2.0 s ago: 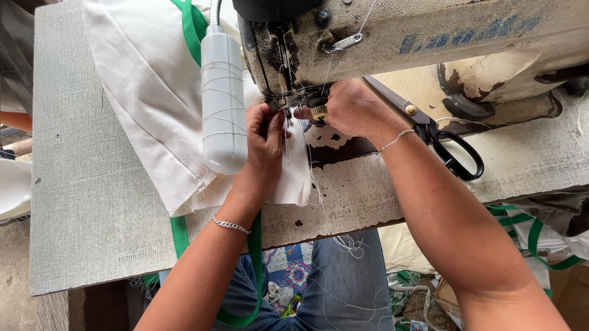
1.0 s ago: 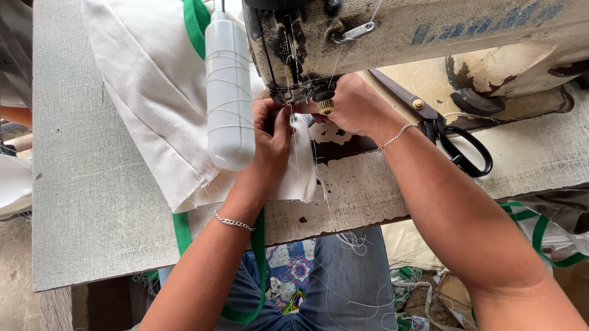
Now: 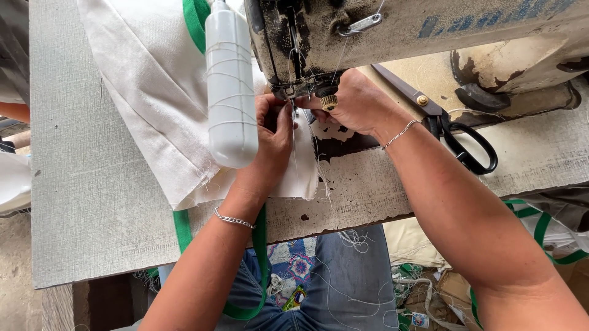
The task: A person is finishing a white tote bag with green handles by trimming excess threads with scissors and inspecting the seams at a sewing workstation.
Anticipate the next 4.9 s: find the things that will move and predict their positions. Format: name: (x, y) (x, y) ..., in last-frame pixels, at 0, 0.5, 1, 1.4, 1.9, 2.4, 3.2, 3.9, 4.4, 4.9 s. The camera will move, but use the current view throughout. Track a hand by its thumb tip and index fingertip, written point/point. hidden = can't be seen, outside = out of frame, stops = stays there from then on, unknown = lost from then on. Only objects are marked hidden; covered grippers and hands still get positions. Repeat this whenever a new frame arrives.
left hand: (290, 106)/(290, 102) (280, 109)/(284, 101) (287, 127)/(295, 117) (308, 124)/(308, 115) (302, 117)/(297, 124) (289, 111)/(288, 116) (286, 108)/(288, 113) (291, 105)/(294, 107) (266, 104)/(274, 95) (305, 190)/(302, 148)
right hand: (300, 99)/(315, 105) (302, 118)/(322, 113) (303, 121)/(300, 117) (311, 125)/(345, 118) (302, 119)/(342, 116) (352, 99)/(353, 111) (322, 109)/(330, 102) (297, 104)/(302, 90) (396, 60)/(374, 36) (362, 71)/(381, 101)

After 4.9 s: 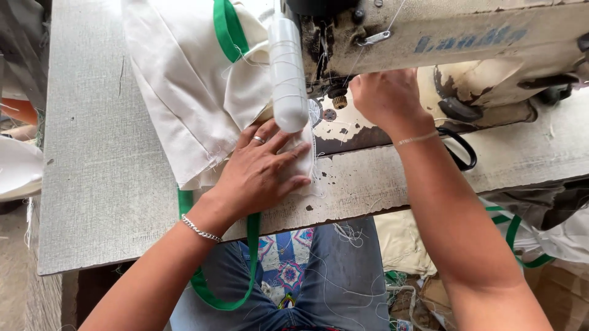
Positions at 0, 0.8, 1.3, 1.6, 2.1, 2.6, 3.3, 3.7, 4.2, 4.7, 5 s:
left hand: (310, 181)/(308, 145) (309, 182)/(309, 148) (308, 180)/(309, 146) (307, 188)/(308, 149) (296, 175)/(294, 174) (288, 131)/(292, 119) (301, 140)/(293, 116) (294, 152)/(304, 149) (306, 181)/(308, 171) (300, 166)/(309, 165) (307, 185)/(318, 185)
right hand: (360, 81)/(376, 107) (479, 110)/(522, 81) (488, 111)/(516, 92) (492, 111)/(517, 93) (314, 174)/(305, 168) (320, 133)/(317, 134) (308, 126)/(307, 127) (328, 147)/(315, 149) (323, 178)/(316, 174) (321, 168)/(315, 168) (323, 186)/(317, 186)

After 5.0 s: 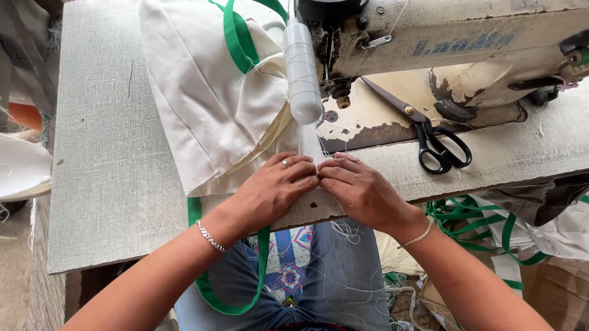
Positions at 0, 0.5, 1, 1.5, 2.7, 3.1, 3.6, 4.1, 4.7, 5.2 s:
white tote bag with green handles: (221, 99) (220, 99) (213, 88) (207, 77) (203, 70) (200, 58) (194, 50) (130, 67) (86, 161) (105, 158)
black-handled scissors: (421, 121) (421, 121) (421, 121) (421, 121) (421, 121) (421, 121) (421, 121) (420, 129) (261, 267) (389, 184)
left hand: (309, 181)/(319, 182) (306, 180)/(316, 184) (300, 168)/(310, 173) (296, 151)/(306, 153) (295, 132)/(297, 138) (287, 120)/(284, 129) (283, 109)/(284, 114) (238, 117)/(235, 96) (213, 205)/(211, 180) (222, 208)/(227, 183)
right hand: (324, 183)/(318, 183) (320, 179)/(314, 180) (320, 178)/(312, 170) (312, 172)/(309, 151) (485, 108)/(518, 89) (485, 109)/(519, 90) (474, 129)/(503, 110) (429, 169)/(427, 142) (297, 282)/(296, 256) (393, 213)/(408, 185)

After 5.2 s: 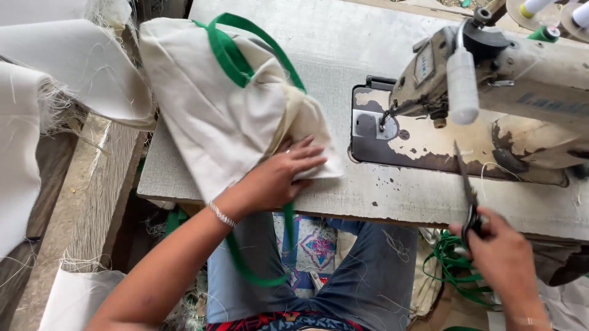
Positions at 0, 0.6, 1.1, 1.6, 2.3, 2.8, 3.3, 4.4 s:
white tote bag with green handles: (235, 115) (254, 106) (229, 137) (183, 129) (192, 57) (190, 40) (192, 89) (252, 100)
black-handled scissors: (470, 200) (524, 202) stops
left hand: (310, 184)/(323, 165) (284, 100)/(286, 87) (186, 114)/(188, 113) (206, 123)/(192, 117) outside outside (142, 33)/outside outside
right hand: (453, 231)/(467, 212) (333, 154)/(348, 139) (266, 153)/(274, 129) (188, 116)/(200, 125) (310, 44)/(293, 17) outside (255, 186)/(264, 188) (336, 181)/(341, 173)

